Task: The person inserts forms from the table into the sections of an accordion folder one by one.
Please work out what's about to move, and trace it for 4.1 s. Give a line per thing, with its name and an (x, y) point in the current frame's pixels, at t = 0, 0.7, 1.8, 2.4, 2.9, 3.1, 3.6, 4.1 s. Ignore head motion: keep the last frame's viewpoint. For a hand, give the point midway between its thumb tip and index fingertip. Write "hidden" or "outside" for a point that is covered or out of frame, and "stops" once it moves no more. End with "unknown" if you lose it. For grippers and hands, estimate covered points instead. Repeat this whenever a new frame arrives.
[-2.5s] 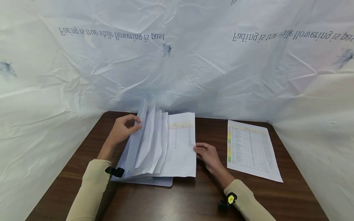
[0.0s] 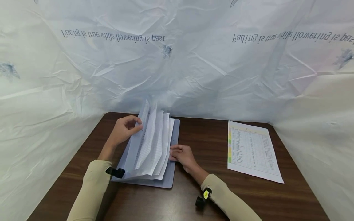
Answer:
right hand: (170, 151) (193, 141) (252, 142) (272, 148) (276, 152) stops

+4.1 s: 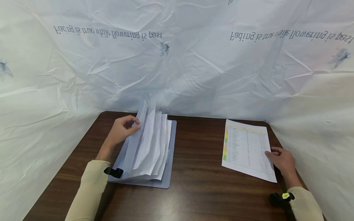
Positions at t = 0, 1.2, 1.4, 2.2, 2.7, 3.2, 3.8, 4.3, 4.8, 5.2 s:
printed form sheet: (248, 149) (250, 143) (250, 142) (242, 140) (224, 141) (211, 144) (198, 146) (194, 147) (189, 148) (185, 148)
right hand: (274, 152) (276, 151) (277, 150) (266, 146) (248, 146) (233, 148) (221, 150) (216, 150) (212, 151) (209, 150)

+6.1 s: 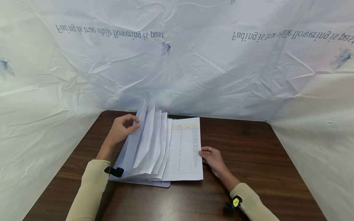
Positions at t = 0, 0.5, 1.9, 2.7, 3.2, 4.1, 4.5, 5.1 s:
printed form sheet: (179, 149) (177, 150) (172, 151) (169, 151) (168, 151) hidden hidden hidden
left hand: (138, 124) (138, 124) (139, 123) (140, 124) (139, 124) (144, 125) (148, 128) (156, 132)
right hand: (200, 152) (195, 154) (178, 151) (171, 152) (170, 150) (172, 159) stops

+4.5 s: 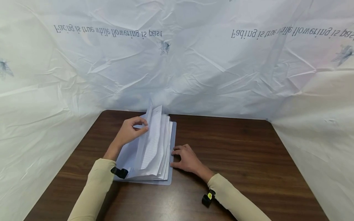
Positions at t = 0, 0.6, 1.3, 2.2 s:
left hand: (147, 127) (155, 132) (167, 139) (169, 145)

